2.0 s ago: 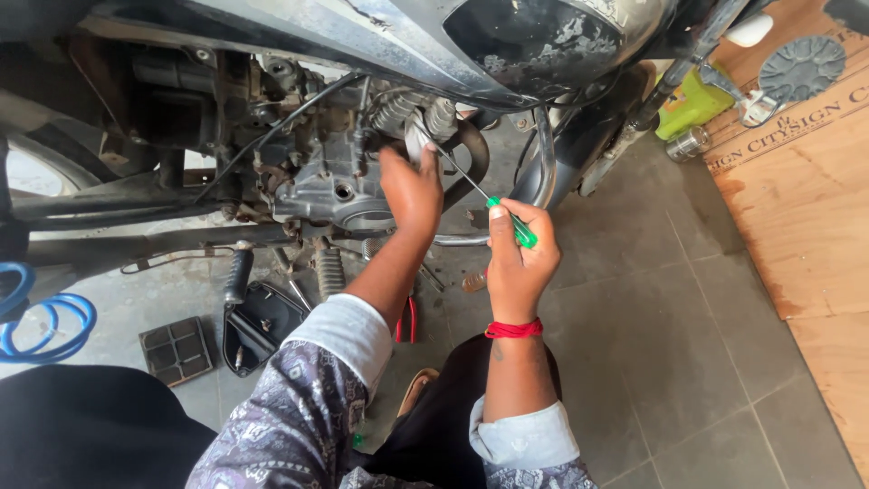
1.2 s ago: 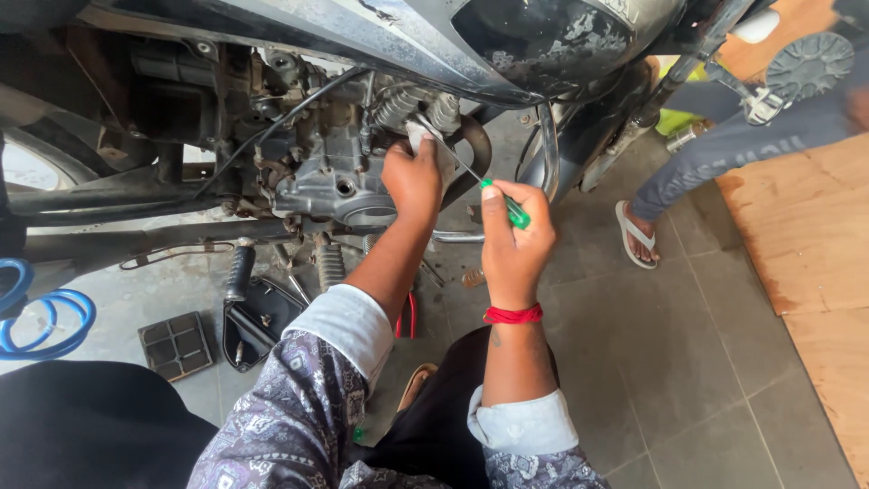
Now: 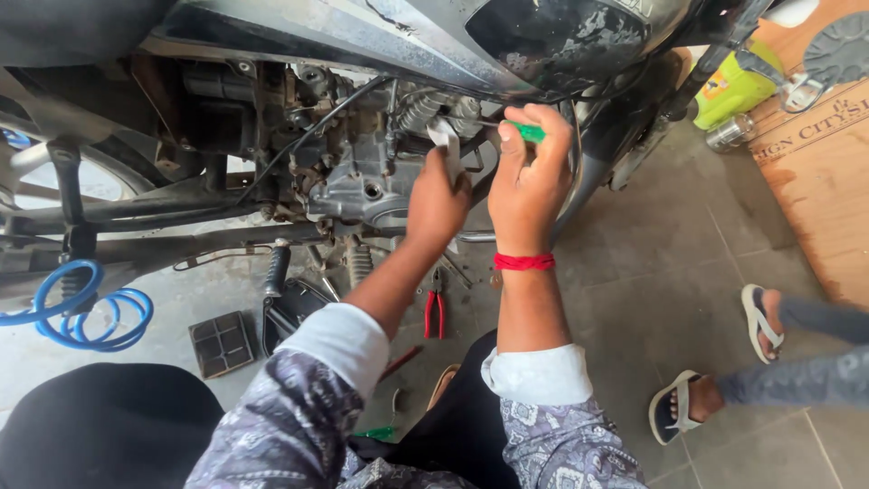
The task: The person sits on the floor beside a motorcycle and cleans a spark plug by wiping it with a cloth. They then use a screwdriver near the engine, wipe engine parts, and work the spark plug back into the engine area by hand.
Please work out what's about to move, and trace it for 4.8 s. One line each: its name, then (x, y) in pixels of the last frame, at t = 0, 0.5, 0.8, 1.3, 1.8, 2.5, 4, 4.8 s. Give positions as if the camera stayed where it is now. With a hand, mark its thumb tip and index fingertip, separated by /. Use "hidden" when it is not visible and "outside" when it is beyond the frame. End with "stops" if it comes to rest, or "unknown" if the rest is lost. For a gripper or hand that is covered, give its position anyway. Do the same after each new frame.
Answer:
green-handled screwdriver: (516, 129) (526, 133) (523, 137) (518, 137) (513, 149) (506, 143) (524, 148) (525, 150)
white cloth rag: (444, 139) (438, 145) (434, 135) (441, 133) (450, 169) stops
blue air blow gun with coiled hose: hidden hidden hidden hidden hidden outside (397, 434) (385, 243)
left hand: (468, 175)/(443, 148) (477, 157)/(424, 111) (477, 154)/(442, 127) (488, 155)/(437, 113) (214, 140)/(234, 113) outside (364, 453)/(386, 432) (406, 265)/(375, 248)
right hand: (505, 126)/(528, 110) (513, 129)/(548, 113) (511, 133)/(543, 119) (508, 134)/(533, 127) (504, 138)/(524, 141) (500, 140)/(518, 143) (523, 139)/(544, 139) (518, 147)/(537, 144)

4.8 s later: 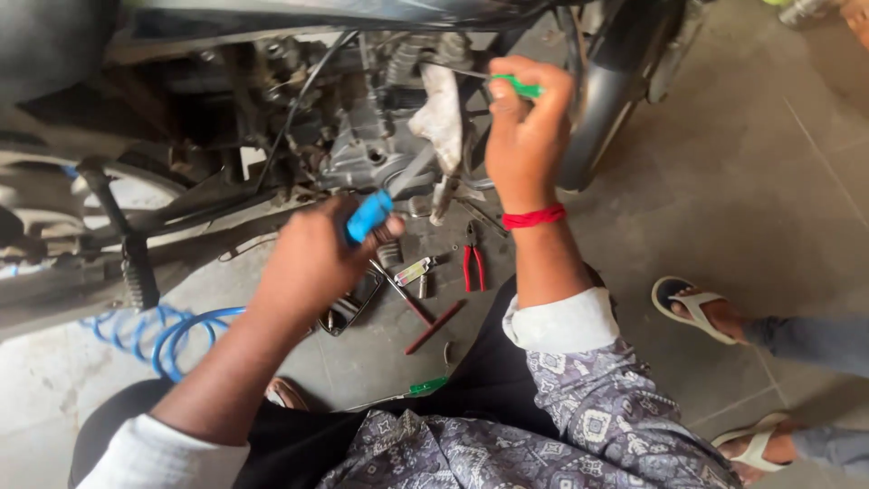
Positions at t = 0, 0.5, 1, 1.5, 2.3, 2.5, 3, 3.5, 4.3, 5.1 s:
blue air blow gun with coiled hose: (369, 215) (377, 113) (394, 100) (395, 96) (403, 83) (393, 75) (397, 80) (392, 80) (379, 72) (374, 57)
left hand: (394, 236)/(361, 222) (405, 126)/(337, 136) (417, 121)/(355, 116) (419, 118)/(352, 119) (427, 101)/(368, 103) (421, 93)/(358, 103) (420, 100)/(360, 110) (412, 103)/(348, 90) (411, 94)/(352, 123) (402, 90)/(338, 111)
right hand: (500, 83)/(521, 75) (492, 83)/(510, 71) (491, 83)/(510, 75) (493, 78)/(512, 66) stops

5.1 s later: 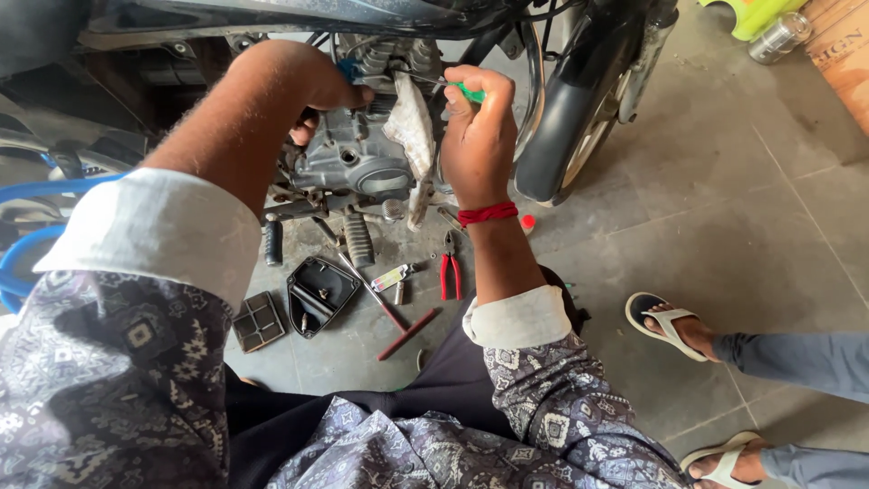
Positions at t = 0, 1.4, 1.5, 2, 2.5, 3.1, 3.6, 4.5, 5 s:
blue air blow gun with coiled hose: (348, 69) (368, 86) (365, 83) (358, 85) (349, 97) (356, 98) (353, 91) (366, 110) (355, 113)
left hand: (375, 100)/(315, 120) (387, 105)/(329, 114) (382, 104)/(328, 109) (385, 103)/(326, 120) (373, 115)/(321, 112) (375, 119)/(318, 110) (373, 111)/(314, 103) (387, 123)/(338, 132) (378, 127)/(331, 140)
right hand: (451, 87)/(466, 75) (450, 85)/(464, 75) (451, 85)/(465, 77) (450, 86)/(464, 78) (449, 85)/(464, 79) (448, 86)/(462, 77) (447, 86)/(461, 75) (449, 86)/(462, 78) (467, 86)/(485, 78)

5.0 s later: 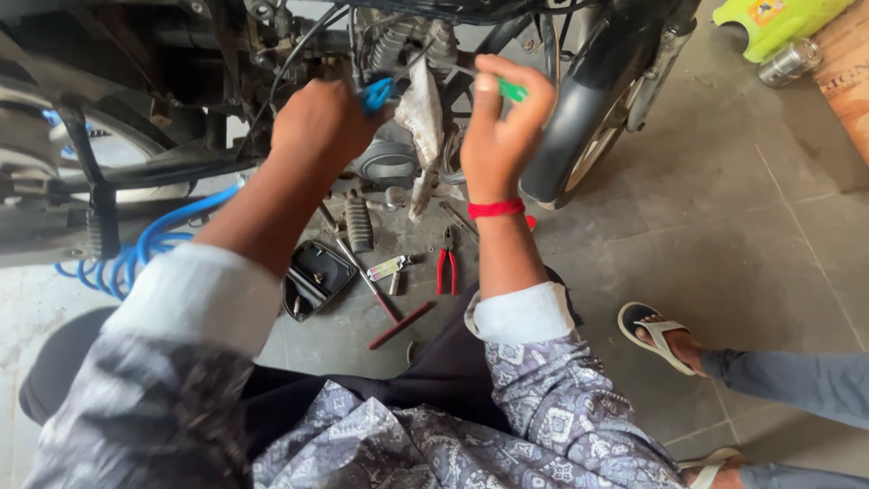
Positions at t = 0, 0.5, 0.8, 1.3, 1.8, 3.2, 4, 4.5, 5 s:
green-handled screwdriver: (500, 86) (451, 103) (454, 104) (473, 144) (460, 264) (418, 89) (471, 159) (500, 140) (519, 147)
white cloth rag: (421, 117) (414, 118) (421, 122) (443, 126) (499, 194) (423, 81) (423, 134) (426, 130) (413, 137)
blue air blow gun with coiled hose: (376, 95) (209, 191) (190, 202) (186, 218) (236, 237) (315, 332) (306, 295) stops
left hand: (393, 115)/(342, 123) (281, 212)/(266, 185) (258, 221)/(241, 203) (253, 225)/(237, 209) (256, 252)/(236, 239) (319, 364)/(318, 348) (381, 281)/(371, 276) (404, 100)/(392, 106) unknown
right hand: (489, 80)/(508, 73) (422, 93)/(448, 89) (427, 98)/(451, 93) (475, 106)/(490, 107) (561, 125)/(525, 132) (424, 102)/(433, 84) (454, 109)/(462, 116) (482, 100)/(477, 83) (536, 80)/(534, 100)

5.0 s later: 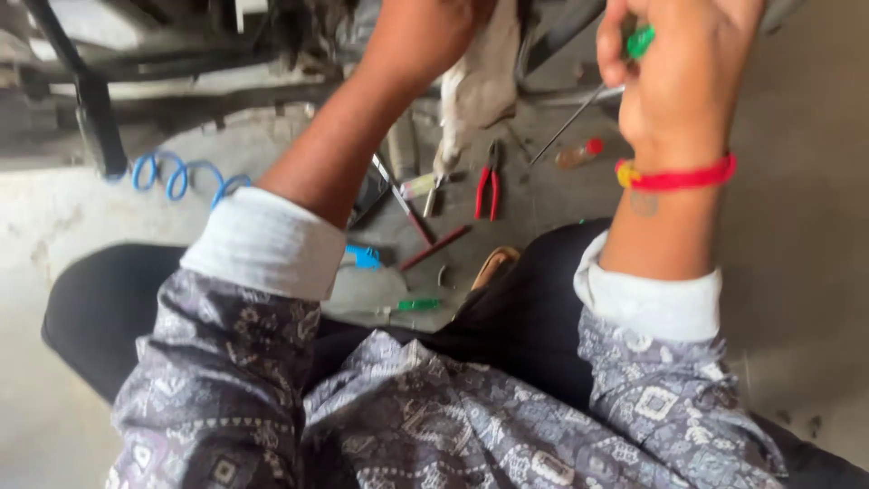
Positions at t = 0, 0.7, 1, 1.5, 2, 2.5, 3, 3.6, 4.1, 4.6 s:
green-handled screwdriver: (618, 68) (507, 337) (541, 330) (624, 25) (536, 34) (491, 73) (483, 89) (489, 82) (510, 76) (561, 53)
white cloth rag: (463, 50) (437, 60) (440, 72) (446, 60) (453, 34) outside outside outside (449, 0) (457, 7)
right hand: outside (836, 129)/(802, 109) (868, 225)/(847, 163) outside/(628, 9) (508, 7)/outside (473, 29)/(475, 5) (467, 48)/(463, 36) (471, 50)/(466, 34) (492, 28)/(481, 17) (537, 12)/(511, 14)

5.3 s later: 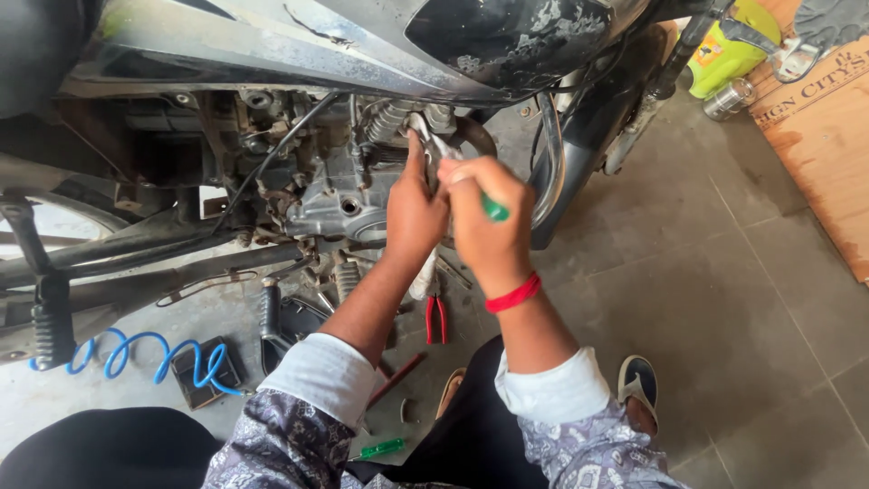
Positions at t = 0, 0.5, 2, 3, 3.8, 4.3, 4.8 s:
green-handled screwdriver: (482, 198) (514, 179) (544, 147) (533, 137) (453, 240) (464, 230) (477, 230)
white cloth rag: (434, 156) (441, 160) (457, 175) (447, 172) (438, 153) (440, 147) (438, 145)
left hand: (447, 182)/(405, 128) (456, 167)/(409, 124) (460, 196)/(440, 153) (455, 188)/(419, 144) (435, 182)/(423, 129) (436, 179)/(417, 128) (442, 183)/(417, 133)
right hand: (462, 175)/(453, 176) (512, 144)/(485, 149) (524, 108)/(505, 143) (488, 125)/(491, 126) (438, 190)/(433, 181) (446, 184)/(438, 172) (455, 183)/(450, 174)

